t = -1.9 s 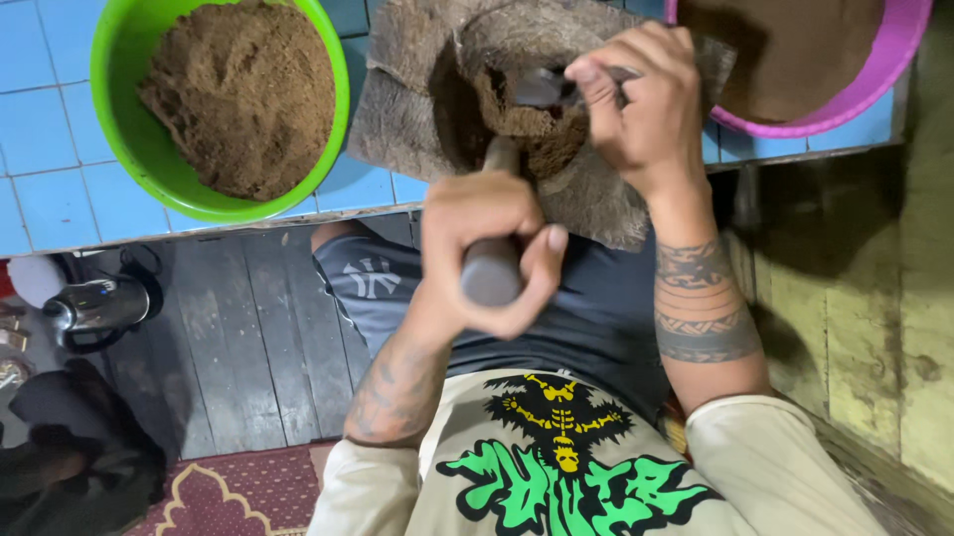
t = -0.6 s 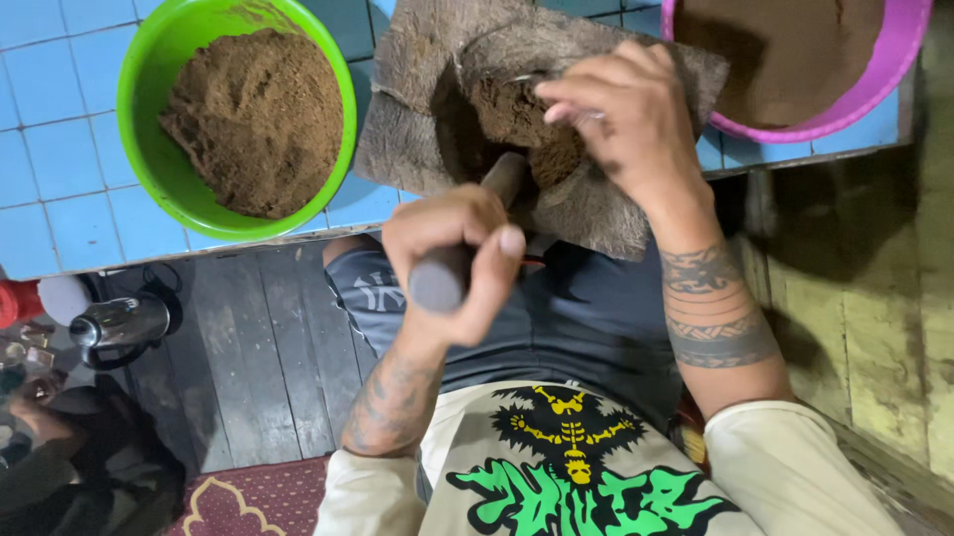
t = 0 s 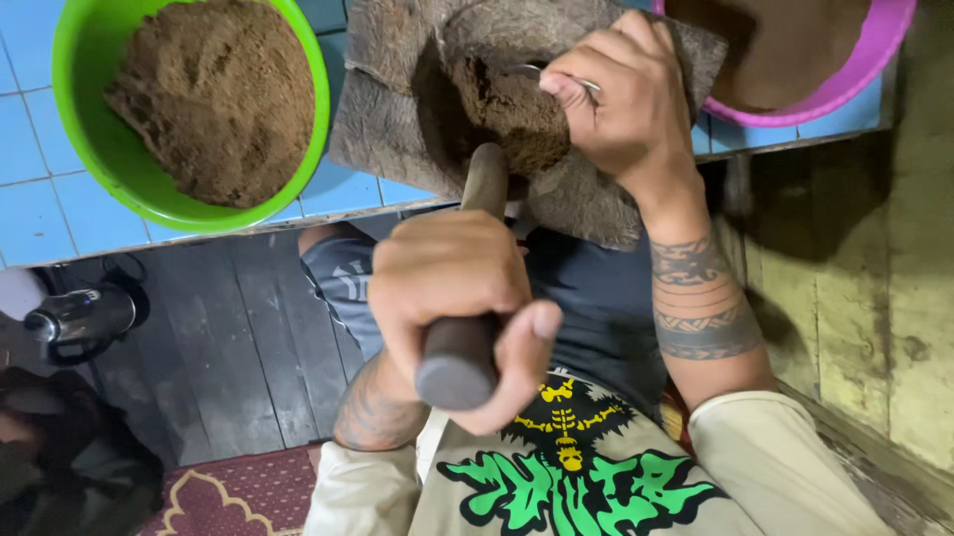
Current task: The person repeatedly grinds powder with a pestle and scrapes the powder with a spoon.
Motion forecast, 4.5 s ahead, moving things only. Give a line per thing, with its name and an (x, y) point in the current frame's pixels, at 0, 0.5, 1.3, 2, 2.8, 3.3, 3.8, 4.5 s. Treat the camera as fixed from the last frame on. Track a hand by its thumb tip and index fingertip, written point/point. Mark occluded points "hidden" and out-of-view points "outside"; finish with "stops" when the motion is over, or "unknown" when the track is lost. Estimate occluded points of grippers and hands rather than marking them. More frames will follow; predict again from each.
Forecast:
wooden pestle: (474, 246) (477, 232) (471, 198) (484, 241) (460, 197) (458, 184) (461, 195) (461, 231)
metal spoon: (558, 74) (559, 81) (535, 83) (573, 68) (551, 61) (546, 52) (538, 60) (555, 75)
left hand: (548, 292)/(497, 327) (558, 267)/(501, 303) (516, 214)/(473, 246) (559, 260)/(507, 299) (507, 216)/(480, 258) (499, 199)/(465, 246) (500, 203)/(474, 256) (511, 260)/(471, 305)
right hand: (543, 69)/(553, 80) (556, 61)/(569, 83) (530, 91)/(528, 82) (573, 42)/(568, 57) (548, 58)/(551, 62) (559, 56)/(554, 69) (547, 70)/(530, 78) (546, 68)/(556, 84)

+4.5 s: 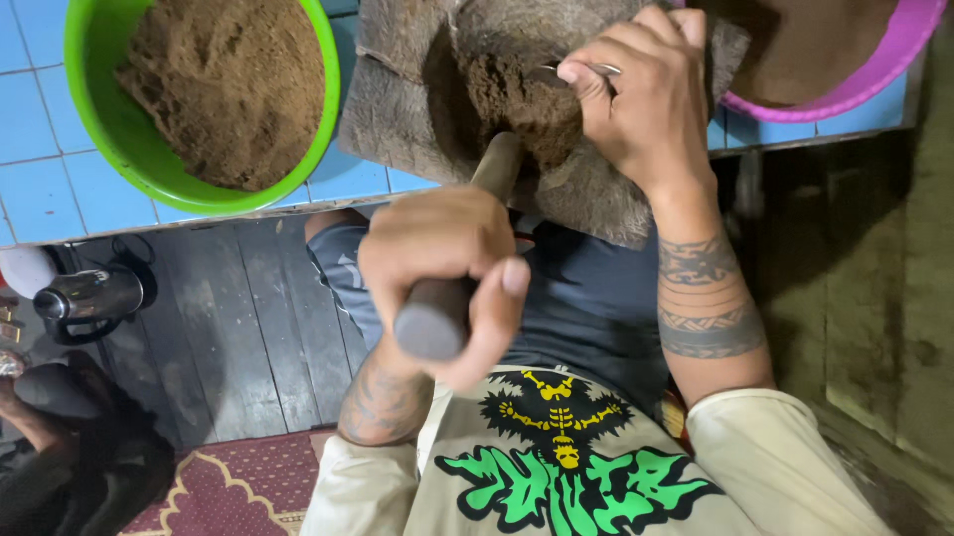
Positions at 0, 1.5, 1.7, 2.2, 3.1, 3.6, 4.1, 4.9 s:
wooden pestle: (473, 220) (470, 191) (479, 223) (470, 184) (482, 189) (490, 195) (490, 218) (495, 203)
metal spoon: (572, 69) (564, 58) (562, 66) (605, 66) (571, 55) (565, 72) (579, 77) (555, 79)
left hand: (522, 252)/(480, 296) (509, 203)/(485, 246) (538, 273)/(493, 309) (505, 199)/(480, 239) (510, 195)/(475, 237) (537, 215)/(494, 255) (536, 266)/(495, 308) (557, 244)/(507, 284)
right hand: (564, 60)/(573, 78) (559, 53)/(561, 57) (554, 66)/(558, 66) (635, 45)/(613, 59) (573, 52)/(575, 64) (565, 61)/(573, 75) (582, 54)/(574, 72) (550, 72)/(554, 86)

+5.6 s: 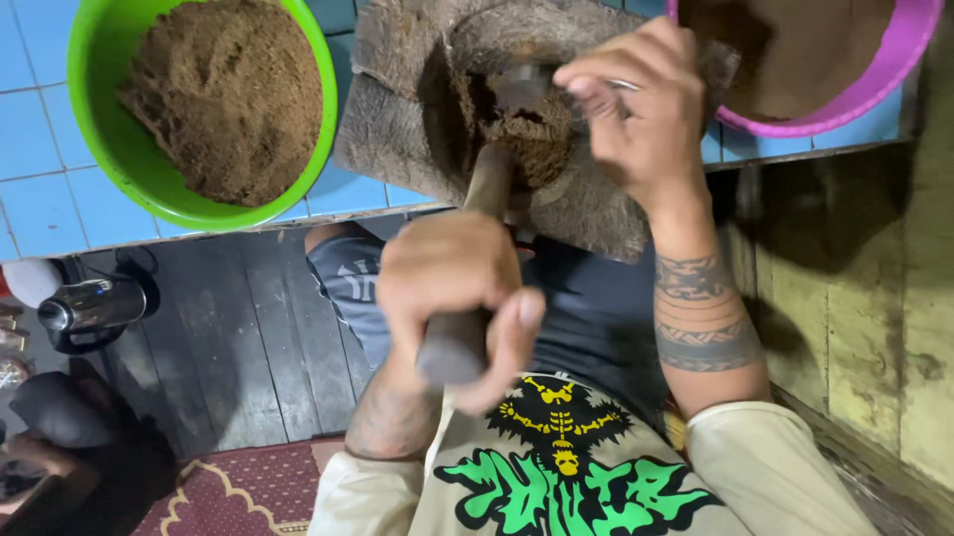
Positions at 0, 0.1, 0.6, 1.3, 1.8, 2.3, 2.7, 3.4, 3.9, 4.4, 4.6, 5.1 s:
wooden pestle: (477, 235) (482, 206) (478, 229) (490, 217) (499, 202) (476, 207) (458, 253) (452, 198) (478, 207) (460, 198) (437, 185) (471, 189)
metal spoon: (566, 80) (575, 52) (566, 92) (556, 65) (566, 68) (543, 70) (534, 79) (517, 106) (557, 53) (576, 83) (560, 82) (563, 87)
left hand: (536, 293)/(493, 331) (530, 246)/(496, 278) (535, 274)/(499, 310) (547, 235)/(498, 275) (542, 205)/(500, 245) (490, 200)/(471, 251) (478, 278)/(452, 320) (455, 191)/(439, 234) (515, 238)/(488, 273) (506, 205)/(472, 250) (464, 167)/(440, 230) (520, 190)/(473, 241)
right hand: (573, 82)/(560, 82) (578, 74)/(561, 61) (577, 72)/(565, 84) (559, 78)/(544, 74) (563, 65)/(557, 61) (549, 89)/(538, 71) (547, 102)/(530, 89) (526, 113)/(512, 110) (569, 58)/(556, 54) (577, 68)/(573, 75) (551, 77)/(552, 86) (552, 80)/(551, 88)

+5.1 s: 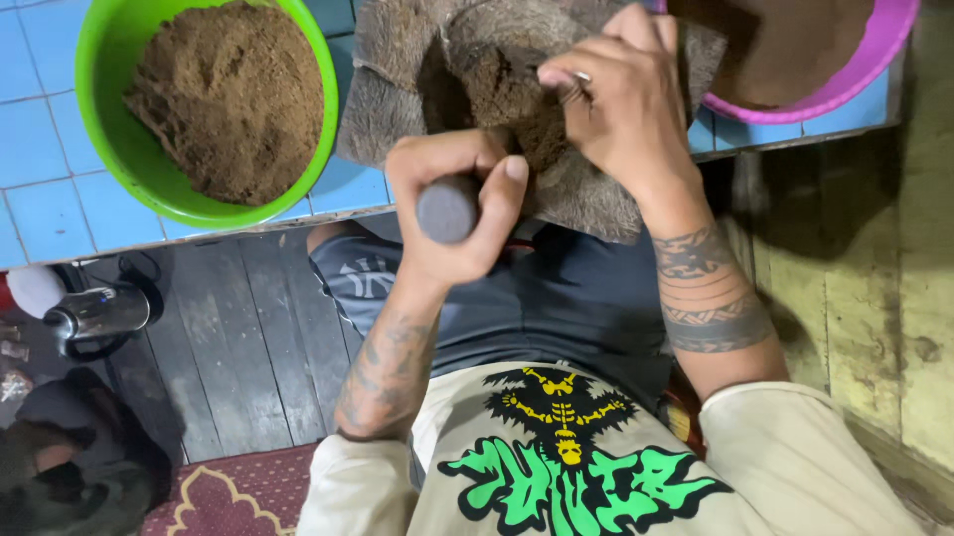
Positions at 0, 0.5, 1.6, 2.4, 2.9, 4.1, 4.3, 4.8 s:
wooden pestle: (475, 168) (467, 184) (478, 193) (474, 217) (466, 226) (495, 173) (475, 207) (456, 131)
metal spoon: (559, 79) (535, 63) (548, 72) (553, 43) (542, 91) (561, 54) (545, 96) (609, 78)
left hand: (522, 167)/(478, 218) (503, 201)/(478, 246) (525, 217)/(491, 264) (533, 241)/(497, 291) (514, 256)/(480, 300) (536, 175)/(507, 220) (521, 226)/(483, 277) (479, 97)/(453, 153)
right hand: (549, 70)/(548, 81) (542, 74)/(536, 67) (548, 78)/(542, 82) (554, 57)/(542, 54) (547, 70)/(545, 81) (562, 58)/(550, 63) (537, 72)/(542, 92) (652, 57)/(621, 75)

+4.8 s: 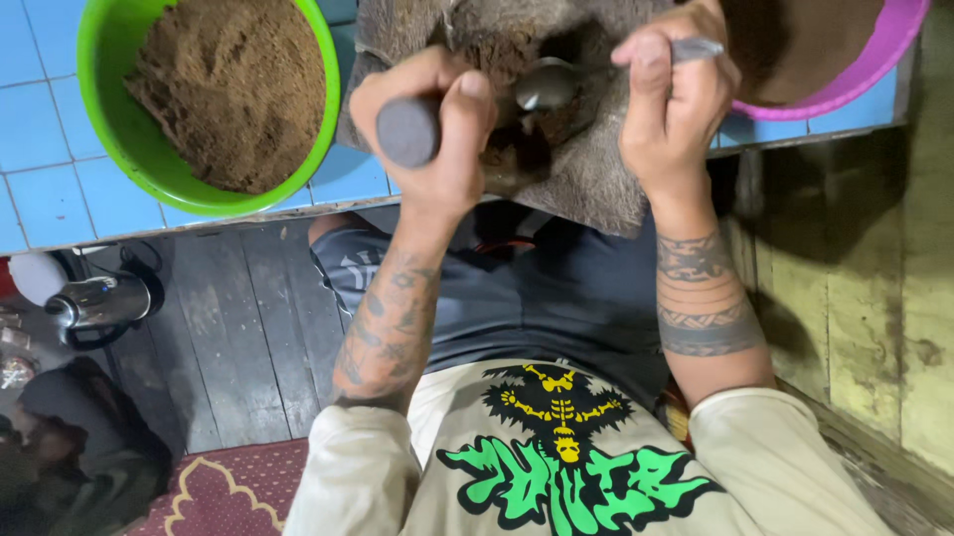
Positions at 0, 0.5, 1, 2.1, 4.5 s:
wooden pestle: (455, 118) (436, 132) (425, 148) (428, 163) (433, 165)
metal spoon: (611, 67) (565, 62) (576, 26) (550, 52) hidden
left hand: (479, 82)/(452, 140) (453, 119)/(430, 171) (430, 142)/(423, 194) (433, 148)/(427, 194) (436, 158)/(427, 201)
right hand: (655, 44)/(624, 64) (570, 45)/(567, 62) (597, 18)/(598, 22) (561, 18)/(564, 30) unknown

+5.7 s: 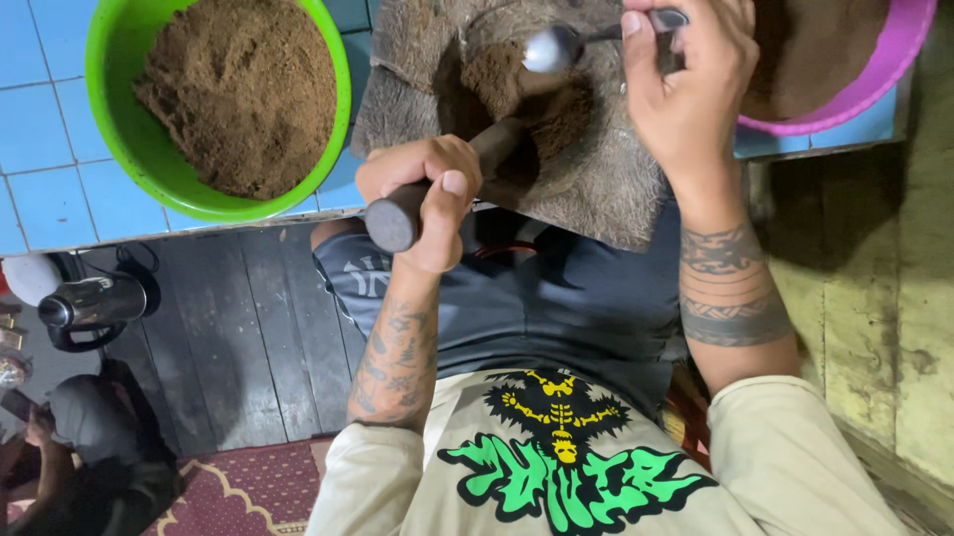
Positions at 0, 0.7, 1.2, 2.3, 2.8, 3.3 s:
wooden pestle: (453, 176) (457, 177) (443, 91) (463, 170) (456, 162) (456, 164)
metal spoon: (602, 34) (606, 65) (612, 75) hidden hidden (496, 34)
left hand: (460, 166)/(442, 203) (464, 169)/(446, 206) (476, 19)/(436, 78) (466, 157)/(444, 199) (465, 146)/(454, 195) (468, 150)/(456, 195)
right hand: (637, 17)/(637, 13) (644, 35)/(635, 25) (648, 48)/(641, 29) unknown

